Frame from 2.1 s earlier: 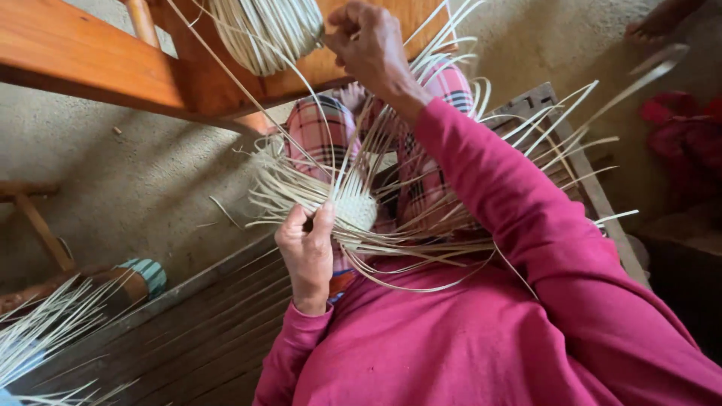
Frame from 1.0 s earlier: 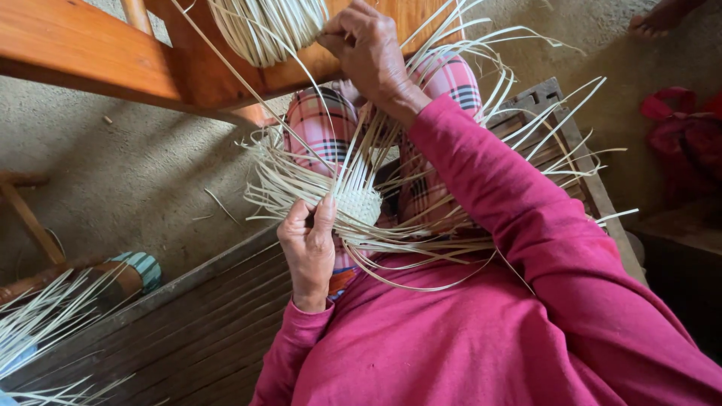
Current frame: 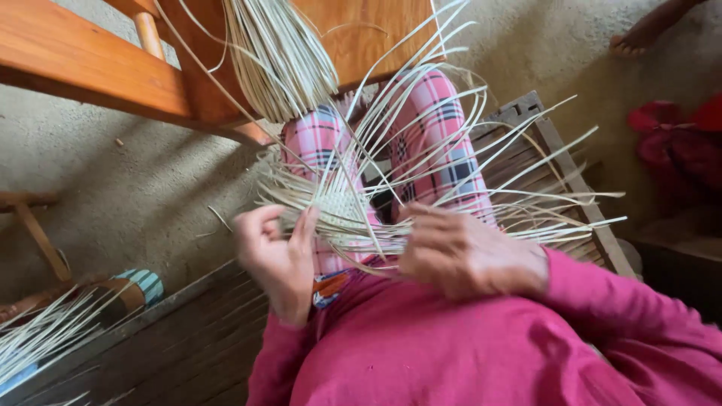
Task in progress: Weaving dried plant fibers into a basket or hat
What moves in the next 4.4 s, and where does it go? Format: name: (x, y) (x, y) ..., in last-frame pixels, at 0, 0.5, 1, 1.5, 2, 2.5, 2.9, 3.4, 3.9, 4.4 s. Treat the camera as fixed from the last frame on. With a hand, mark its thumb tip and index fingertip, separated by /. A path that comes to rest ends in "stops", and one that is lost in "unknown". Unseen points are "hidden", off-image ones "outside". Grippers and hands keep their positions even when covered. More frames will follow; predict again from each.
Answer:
long pale fiber strand: (389, 189) (380, 259) (271, 225) (289, 238) (335, 198) (316, 179) (266, 201) (281, 196) (314, 187) (315, 194)
left hand: (315, 207)/(284, 211) (372, 282)/(368, 295) outside (324, 248)/(328, 243) (196, 254)/(206, 251) (60, 300)/(75, 296) (347, 242)/(361, 210) (180, 183)/(197, 182) (123, 191)/(132, 193) (89, 203)/(97, 207)
right hand: (408, 269)/(409, 267) (404, 254)/(394, 246) (501, 64)/(491, 76) (363, 224)/(321, 220) (497, 132)/(475, 152) (586, 47)/(563, 53) (332, 229)/(331, 234) (401, 201)/(393, 203) (559, 180)/(546, 174) (586, 178)/(566, 181)

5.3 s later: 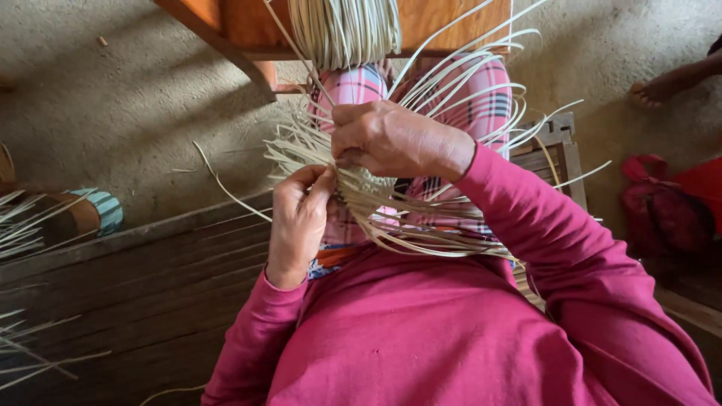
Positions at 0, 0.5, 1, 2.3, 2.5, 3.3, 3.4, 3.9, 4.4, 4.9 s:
partly woven straw piece with loose fiber ends: (364, 187) (366, 193) (360, 196) (376, 191) (373, 187) (368, 190) (365, 184) (356, 172) (346, 174) (356, 169)
long pale fiber strand: (327, 180) (371, 140) (336, 182) (314, 160) (272, 131) hidden hidden hidden hidden hidden
left hand: (331, 170)/(342, 182) (332, 184)/(336, 201) (332, 183)/(340, 194) (339, 183)/(339, 199) (337, 183)/(341, 198) (346, 177)/(344, 184) (336, 168)/(337, 183) (329, 167)/(335, 184) (322, 170)/(328, 182) (334, 164)/(335, 182)
right hand: (332, 160)/(337, 159) (433, 95)/(432, 101) (343, 186)/(345, 189) (174, 76)/(176, 79) (239, 116)/(251, 81) (371, 236)/(376, 234) (386, 233)/(384, 233) (375, 165)/(366, 170) (324, 171)/(335, 165) (350, 200)/(362, 201)

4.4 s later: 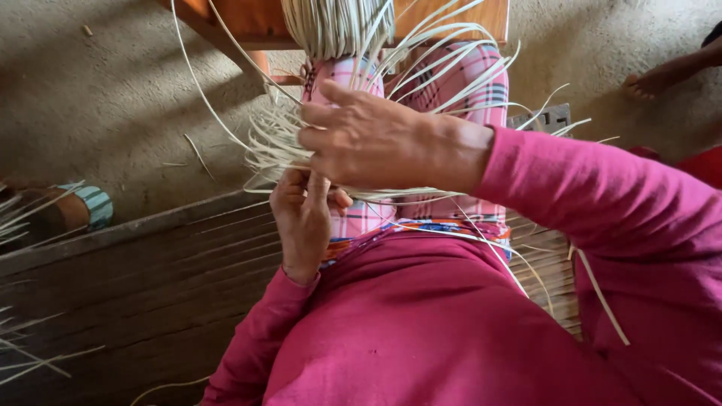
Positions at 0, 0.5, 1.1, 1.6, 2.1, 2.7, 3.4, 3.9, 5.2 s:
partly woven straw piece with loose fiber ends: (344, 169) (354, 164) (355, 175) (346, 166) (349, 153) (348, 169) (351, 162) (354, 170) (351, 162)
left hand: (320, 165)/(325, 177) (331, 158)/(333, 177) (334, 156)/(339, 174) (321, 162)/(328, 185) (331, 156)/(330, 147) (333, 148)/(344, 155) (339, 152)/(338, 147) (346, 153)/(353, 161) (348, 134)/(351, 141)
right hand: (322, 166)/(333, 160) (349, 196)/(361, 196) (343, 148)/(350, 157) (345, 194)/(363, 199) (356, 198)/(353, 189) (326, 139)/(342, 147) (358, 199)/(355, 192) (337, 136)/(344, 144) (362, 191)/(368, 189)

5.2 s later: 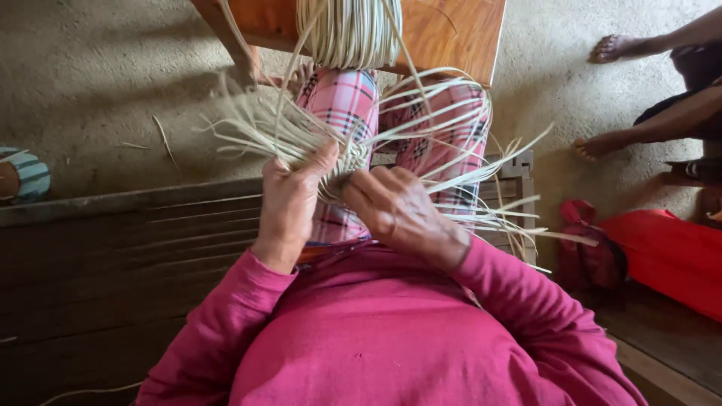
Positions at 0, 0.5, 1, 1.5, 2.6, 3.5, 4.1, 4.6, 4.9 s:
partly woven straw piece with loose fiber ends: (344, 167) (350, 169) (346, 167) (351, 170) (352, 140) (363, 145) (367, 146) (367, 148) (368, 153)
left hand: (347, 140)/(346, 147) (341, 149)/(351, 156) (325, 159)/(336, 161) (369, 160)/(352, 166) (354, 129)/(344, 126) (375, 132)/(373, 132) (377, 140)/(376, 146) (375, 138)/(374, 138) (379, 139)/(376, 155)
right hand: (351, 196)/(357, 196) (365, 128)/(352, 144) (368, 159)/(374, 172) (355, 200)/(357, 200) (346, 191)/(346, 190) (380, 129)/(372, 117) (379, 141)/(379, 123) (383, 142)/(380, 123) (387, 137)/(376, 122)

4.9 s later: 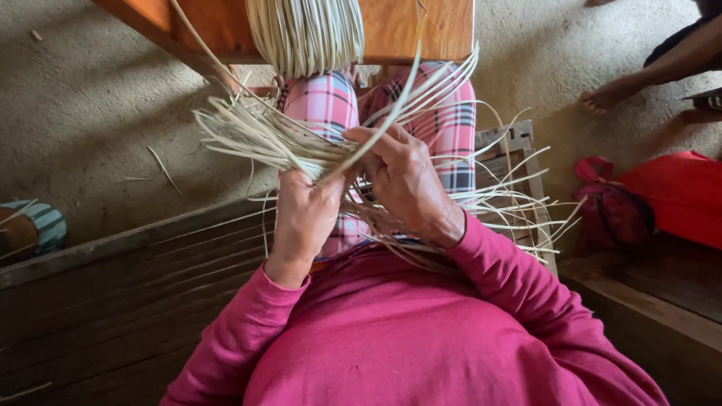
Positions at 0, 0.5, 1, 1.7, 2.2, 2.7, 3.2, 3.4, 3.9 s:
partly woven straw piece with loose fiber ends: (345, 164) (348, 166) (353, 169) (345, 177) (359, 169) (358, 174) (355, 180) (345, 164) (347, 167)
left hand: (356, 147)/(356, 163) (365, 157)/(362, 142) (366, 159)/(367, 169) (322, 164)/(338, 149) (339, 160)/(347, 146) (354, 168)/(353, 152) (356, 168)/(352, 157) (338, 161)/(338, 148) (277, 170)/(286, 184)
right hand: (361, 145)/(346, 132) (361, 150)/(361, 151) (359, 162)/(355, 156) (309, 149)/(299, 167) (347, 158)/(328, 210) (233, 269)/(242, 263) (279, 339)/(226, 335) (352, 154)/(343, 143) (356, 151)/(354, 150)

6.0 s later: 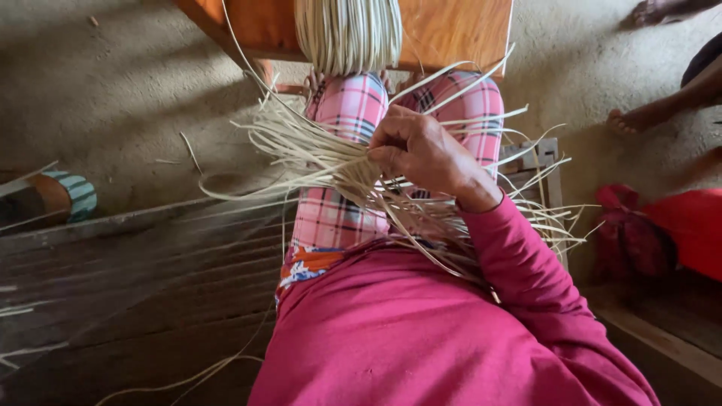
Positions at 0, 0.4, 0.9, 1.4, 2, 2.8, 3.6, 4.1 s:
partly woven straw piece with loose fiber ends: (359, 173) (355, 176) (354, 177) (356, 179) (363, 169) (366, 162) (364, 152) (336, 157)
left hand: (79, 369)/(89, 361) (238, 231)/(235, 227) (328, 182)/(329, 185) (339, 197)/(330, 185) (361, 169)/(366, 167) (361, 165)/(356, 162) (347, 168)/(349, 175) (354, 173)/(356, 172)
right hand: (368, 154)/(373, 153) (363, 165)/(367, 160) (360, 166)/(366, 161) (363, 169)/(368, 163) (362, 157)/(369, 151) (371, 148)/(375, 146) (380, 141)/(385, 137) (334, 180)/(327, 169)

